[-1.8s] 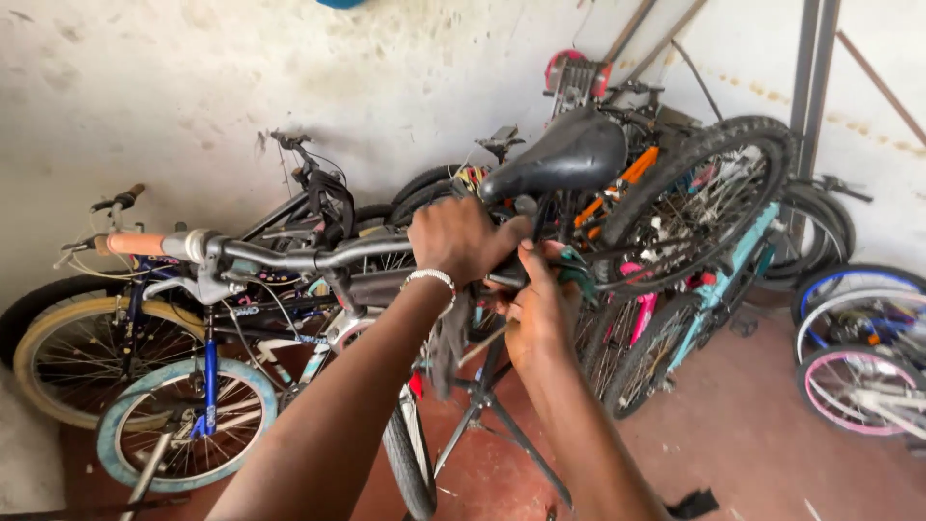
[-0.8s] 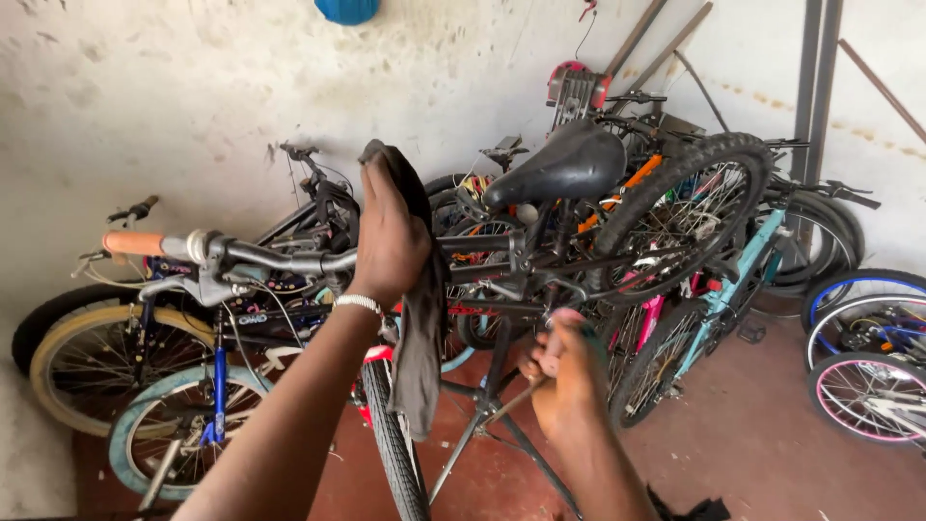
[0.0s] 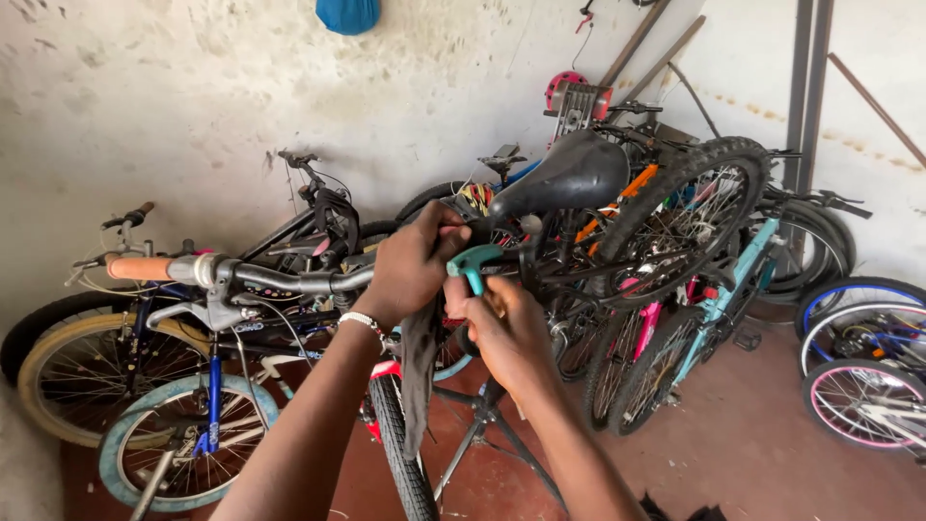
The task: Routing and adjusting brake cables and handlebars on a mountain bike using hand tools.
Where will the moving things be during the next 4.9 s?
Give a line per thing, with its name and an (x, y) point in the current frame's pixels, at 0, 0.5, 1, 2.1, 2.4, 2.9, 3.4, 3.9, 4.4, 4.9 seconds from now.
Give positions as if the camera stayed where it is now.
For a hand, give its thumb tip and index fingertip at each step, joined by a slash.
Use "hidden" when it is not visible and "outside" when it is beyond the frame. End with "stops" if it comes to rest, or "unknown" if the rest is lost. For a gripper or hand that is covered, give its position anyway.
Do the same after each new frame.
teal T-handle hex key: (475, 272) (630, 281) (586, 272) (606, 264) (571, 265) (625, 286) (611, 288) (555, 282) (549, 264) (560, 247)
left hand: (467, 235)/(456, 228) (500, 268)/(457, 258) (500, 266)/(460, 261) (501, 262)/(459, 257) (501, 258)/(455, 263) (500, 261)/(471, 249) (493, 248)/(457, 259) (490, 246)/(456, 254) (490, 251)/(464, 244) (490, 252)/(465, 243)
right hand: (458, 305)/(463, 317) (627, 322)/(615, 301) (551, 332)/(534, 318) (571, 324)/(557, 320) (535, 335)/(532, 328) (580, 330)/(567, 334) (582, 338)/(567, 342) (543, 354)/(534, 351) (549, 334)/(532, 342) (575, 319)/(562, 321)

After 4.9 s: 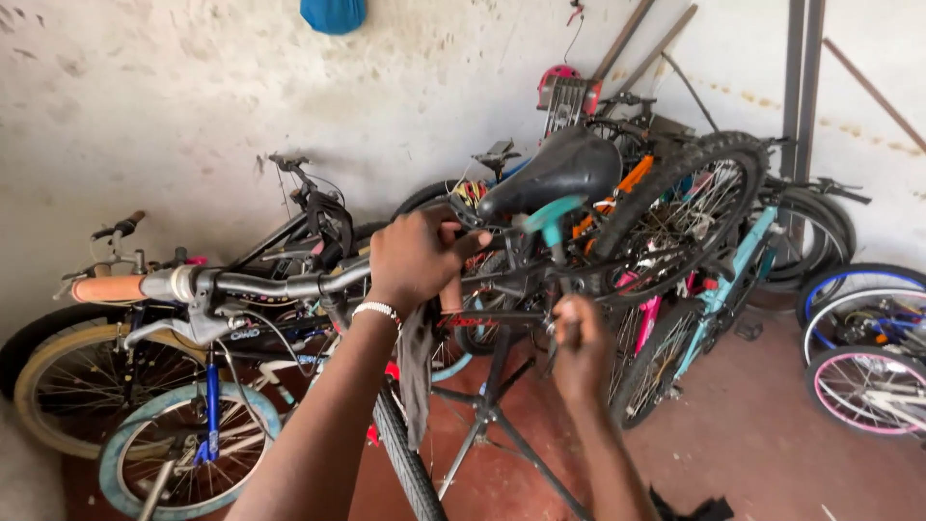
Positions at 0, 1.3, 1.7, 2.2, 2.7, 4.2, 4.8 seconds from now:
teal T-handle hex key: (554, 237) (547, 246) (547, 235) (654, 216) (401, 222) (391, 231) (405, 247)
pink rubber handlebar grip: (450, 287) (450, 288) (450, 286) (432, 292) (419, 300) hidden hidden
grey brake lever: hidden hidden hidden hidden hidden (500, 267) (503, 237)
left hand: (482, 244)/(459, 236) (479, 247)/(457, 238) (481, 243)/(457, 236) (471, 244)/(464, 222) (461, 225)/(456, 230) (417, 241)/(405, 277) (436, 248)/(420, 289)
right hand: (572, 309)/(559, 311) (557, 314)/(543, 317) (555, 306)/(544, 306) (618, 288)/(602, 278) (470, 310)/(459, 286) (500, 261)/(512, 253) (494, 276)/(529, 258)

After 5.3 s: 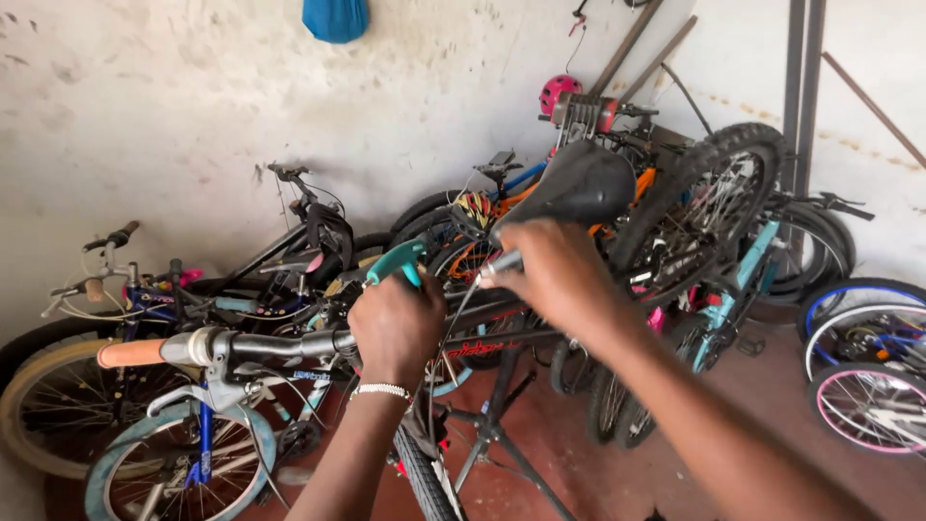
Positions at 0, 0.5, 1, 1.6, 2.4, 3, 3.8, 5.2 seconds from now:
teal T-handle hex key: (399, 266) (393, 268) (472, 236) (603, 275) (553, 254) (520, 222) (555, 229) (549, 219)
black mountain bike with red lettering: (472, 333) (466, 336) (478, 341) (492, 327) (496, 329) (495, 328) (493, 325) (484, 324)
left hand: (425, 278)/(418, 308) (414, 267)/(403, 287) (497, 295)/(428, 300) (502, 261)/(478, 257) (498, 256)/(480, 256) (496, 255)/(480, 251) (496, 245)/(477, 245) (479, 237)/(462, 246)
right hand: (495, 282)/(512, 269) (478, 352)/(490, 297) (483, 216)/(469, 196) (582, 243)/(558, 218) (559, 258)/(553, 249) (559, 224)/(525, 208) (567, 226)/(551, 199) (563, 212)/(538, 191)

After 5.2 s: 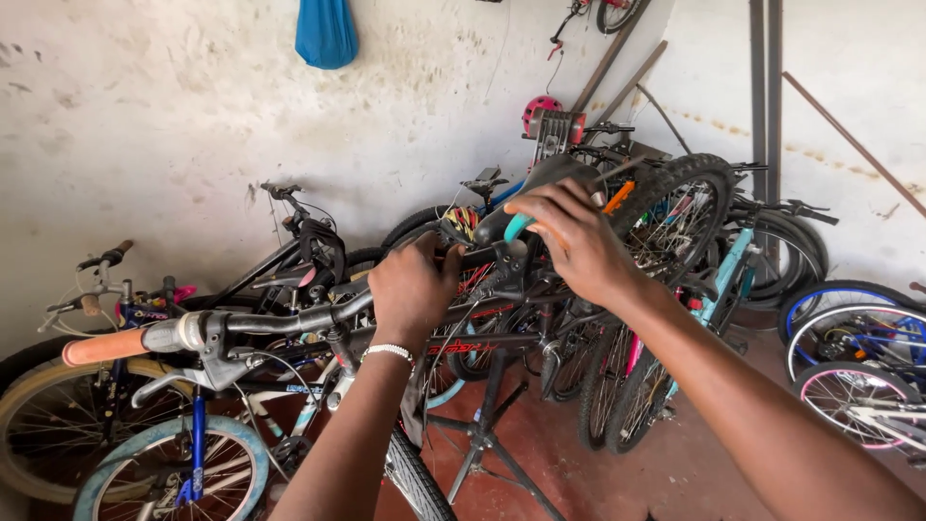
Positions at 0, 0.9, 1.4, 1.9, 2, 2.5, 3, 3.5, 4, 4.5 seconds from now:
teal T-handle hex key: (518, 226) (556, 302) (542, 309) (519, 304) (518, 316) (478, 332) (485, 343) (457, 355) (454, 342) (424, 379)
pink rubber handlebar grip: hidden hidden (432, 327) (373, 345) (381, 345) (388, 360) (356, 363) (361, 364) (367, 366) (379, 314)
black mountain bike with red lettering: (463, 330) (462, 330) (453, 337) (436, 333) (428, 334) (433, 345) (420, 336) stops
grey brake lever: hidden (508, 302) (482, 305) (461, 321) (458, 332) (439, 358) (437, 351) (419, 354) (413, 368) (408, 366)
left hand: (454, 246)/(439, 257) (503, 269)/(480, 272) (473, 268)/(468, 268) (405, 285)/(391, 299) (406, 286)/(395, 302) (409, 295)/(405, 308) (373, 292)/(367, 300) (386, 303)/(381, 311) (410, 295)/(399, 300) (342, 254)/(369, 284)
right hand: (531, 219)/(505, 201) (517, 273)/(525, 279) (488, 302)/(499, 309) (461, 305)/(482, 323) (457, 315)/(474, 334) (461, 344)/(455, 336) (460, 361)/(482, 365) (436, 376)/(440, 372) (425, 349)/(430, 377) (386, 364)/(429, 292)

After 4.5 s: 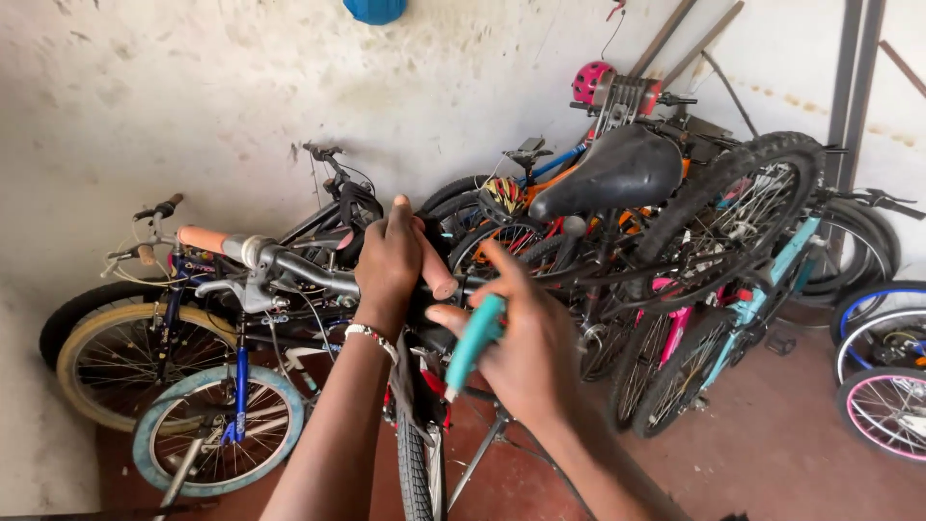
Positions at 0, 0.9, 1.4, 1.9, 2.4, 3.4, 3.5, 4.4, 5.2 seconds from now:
teal T-handle hex key: (475, 342) (689, 323) (676, 330) (619, 334) (627, 275) (613, 250) (617, 267) (598, 244) (585, 254)
pink rubber handlebar grip: (433, 265) (617, 291) (609, 299) (600, 300) (593, 282) (592, 273) (591, 274) (606, 281) (580, 270)
black mountain bike with red lettering: (470, 297) (491, 304) (495, 304) (501, 305) (496, 313) (502, 305) stops
left hand: (402, 197)/(425, 233) (461, 236)/(443, 266) (454, 233)/(442, 271) (447, 228)/(439, 272) (449, 228)/(440, 276) (449, 234)/(441, 272) stops
right hand: (437, 320)/(491, 250) (650, 306)/(636, 277) (639, 323)/(626, 291) (595, 315)/(587, 281) (596, 274)/(584, 269) (587, 249)/(588, 268) (583, 264)/(594, 295) (572, 262)/(582, 293) (552, 244)/(559, 273)

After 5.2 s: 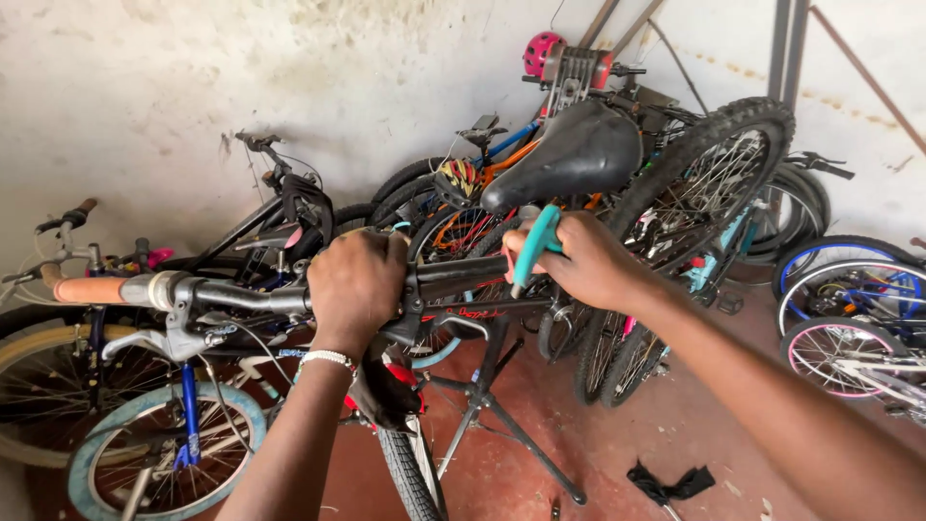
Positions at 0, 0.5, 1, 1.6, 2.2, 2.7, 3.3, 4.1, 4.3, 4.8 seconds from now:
teal T-handle hex key: (535, 246) (631, 185) (659, 184) (603, 192) (562, 196) (562, 206) (680, 157) (600, 191) (630, 177) (491, 248)
pink rubber handlebar grip: (532, 262) (547, 265) (524, 268) (517, 277) (502, 276) (515, 280) (487, 275) (487, 275) (487, 275) (475, 267)
black mountain bike with red lettering: (456, 301) (457, 304) (459, 303) (458, 305) (461, 306) (475, 310) (454, 303) (456, 304) (459, 302) (456, 296)
left hand: (395, 242)/(390, 274) (396, 245)/(390, 288) (385, 245)/(388, 285) (404, 255)/(399, 289) (403, 251)/(402, 288) (431, 250)/(423, 287) (393, 238)/(397, 280) (394, 243)/(397, 287) (396, 239)/(400, 280) (391, 217)/(390, 249)
right hand: (501, 238)/(512, 268) (618, 174)/(591, 178) (665, 142)/(631, 172) (601, 149)/(571, 194) (550, 164)/(534, 218) (546, 181)/(540, 232) (687, 127)/(683, 156) (589, 161)/(582, 191) (631, 163)/(633, 177) (464, 231)/(493, 259)

